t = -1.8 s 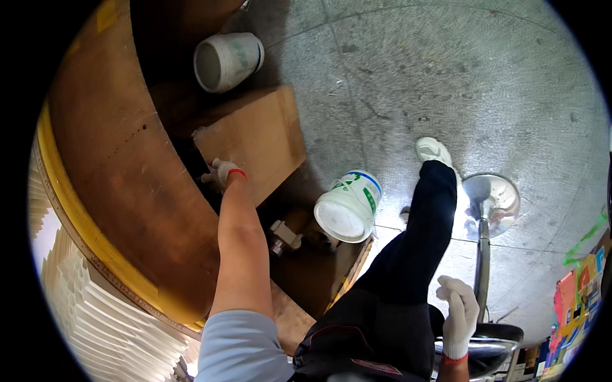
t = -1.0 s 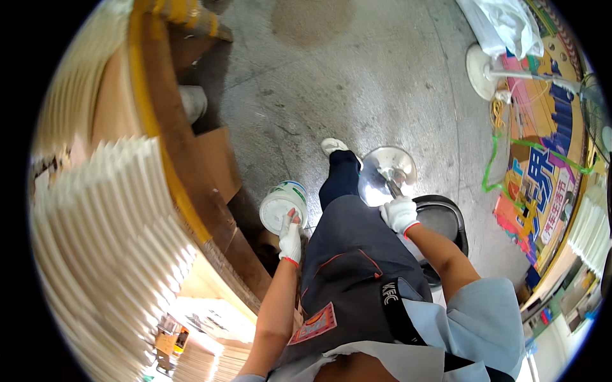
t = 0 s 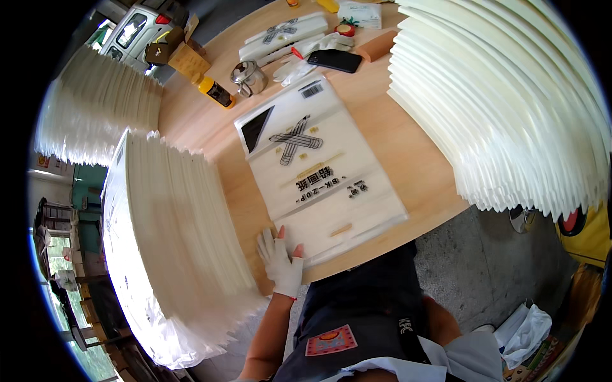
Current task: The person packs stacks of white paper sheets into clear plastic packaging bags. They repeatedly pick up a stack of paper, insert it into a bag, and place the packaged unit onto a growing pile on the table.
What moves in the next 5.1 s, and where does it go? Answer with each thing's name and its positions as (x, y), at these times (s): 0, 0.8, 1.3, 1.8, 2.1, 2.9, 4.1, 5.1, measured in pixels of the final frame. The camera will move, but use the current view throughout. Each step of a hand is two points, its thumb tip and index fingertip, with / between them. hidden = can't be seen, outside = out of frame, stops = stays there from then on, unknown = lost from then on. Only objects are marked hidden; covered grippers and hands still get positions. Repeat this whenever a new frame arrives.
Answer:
left hand: (302, 251)/(288, 233) (296, 254)/(283, 239) (306, 262)/(294, 245) (308, 257)/(298, 240) (306, 251)/(297, 237) (304, 247)/(297, 237) (328, 343)/(329, 341) (345, 218)/(342, 215)
right hand: (410, 280)/(411, 279) (436, 272)/(433, 267) (446, 269)/(442, 266) (458, 237)/(451, 234) (458, 200)/(451, 198) (452, 184)/(445, 190) (440, 273)/(436, 275) (442, 254)/(444, 242)

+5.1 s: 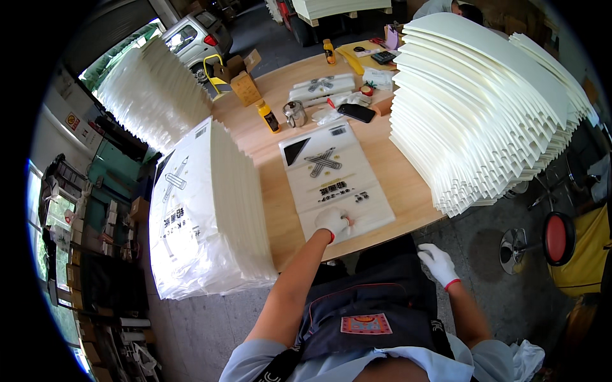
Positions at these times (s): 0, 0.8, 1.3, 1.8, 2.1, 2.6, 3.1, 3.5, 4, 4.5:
clear printed plastic bag: (333, 181) (337, 184) (342, 181) (346, 187) (336, 196) (336, 196) (336, 196) (321, 191) (315, 193) (351, 192)
bundle of white paper sheets: (488, 53) (488, 53) (488, 53) (488, 53) (490, 51) (475, 82) (409, 140) (394, 201) (395, 222) (369, 204)
left hand: (349, 223)/(346, 222) (343, 194)/(345, 191) (375, 193)/(384, 186) (357, 200)/(352, 166) (443, 153)/(436, 119) (473, 73)/(470, 81) (409, 245)/(389, 185) (305, 203)/(296, 181) (348, 216)/(357, 200) (407, 254)/(415, 253)
right hand: (421, 254)/(423, 247) (359, 206)/(362, 207) (367, 189)/(371, 187) (448, 197)/(443, 181) (563, 127)/(562, 112) (552, 147)/(548, 108) (406, 207)/(407, 186) (404, 240)/(406, 229) (403, 243)/(409, 237) (359, 219)/(355, 203)

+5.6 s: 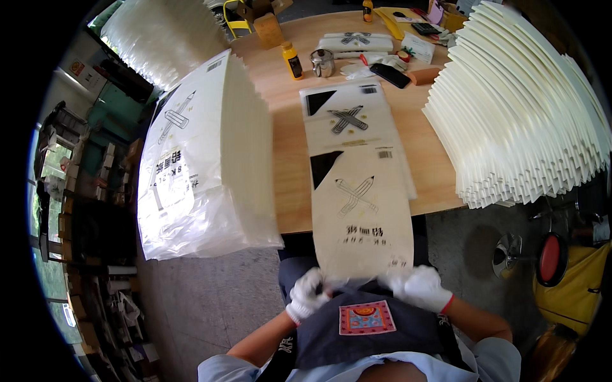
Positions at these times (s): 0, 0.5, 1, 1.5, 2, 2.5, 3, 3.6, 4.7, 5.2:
clear printed plastic bag: (361, 215) (357, 190) (234, 153) (181, 147) stops
bundle of white paper sheets: (361, 212) (357, 184) (232, 142) (182, 141) stops
clear printed plastic bag: (352, 134) (352, 134) (352, 134) (352, 134) (358, 145) (370, 143) (369, 146) (370, 139) (364, 160) (364, 160)
bundle of white paper sheets: (535, 48) (535, 48) (535, 48) (535, 48) (535, 48) (535, 48) (535, 48) (535, 48) hidden (535, 141)
left hand: (327, 285)/(321, 281) (313, 251)/(310, 249) (168, 251)/(166, 237) (208, 231)/(206, 226) (367, 190)/(362, 187) (361, 179)/(362, 179) (350, 136)/(353, 132) (368, 120)/(375, 108) (572, 77)/(569, 98) (492, 157)/(486, 95)
right hand: (403, 280)/(409, 283) (417, 233)/(417, 237) (318, 190)/(308, 187) (251, 190)/(269, 211) (374, 245)/(373, 254) (385, 195)/(376, 205) (378, 173)/(380, 172) (350, 134)/(346, 130) unknown

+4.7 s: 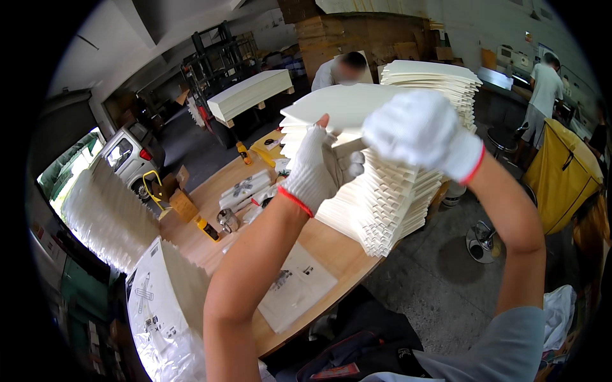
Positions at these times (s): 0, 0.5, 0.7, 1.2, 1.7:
clear printed plastic bag: (287, 282) (287, 282) (287, 282) (272, 280) (283, 277)
bundle of white paper sheets: (354, 107) (344, 190) (338, 207) (349, 293) (297, 280)
left hand: (328, 123)/(347, 134) (302, 238)/(279, 206) (342, 301)/(307, 262) (296, 306)/(296, 294) (322, 300)/(328, 290)
right hand: (379, 148)/(377, 133) (357, 209)/(349, 183) (340, 272)/(341, 258) (343, 291)/(343, 287) (310, 301)/(305, 290)

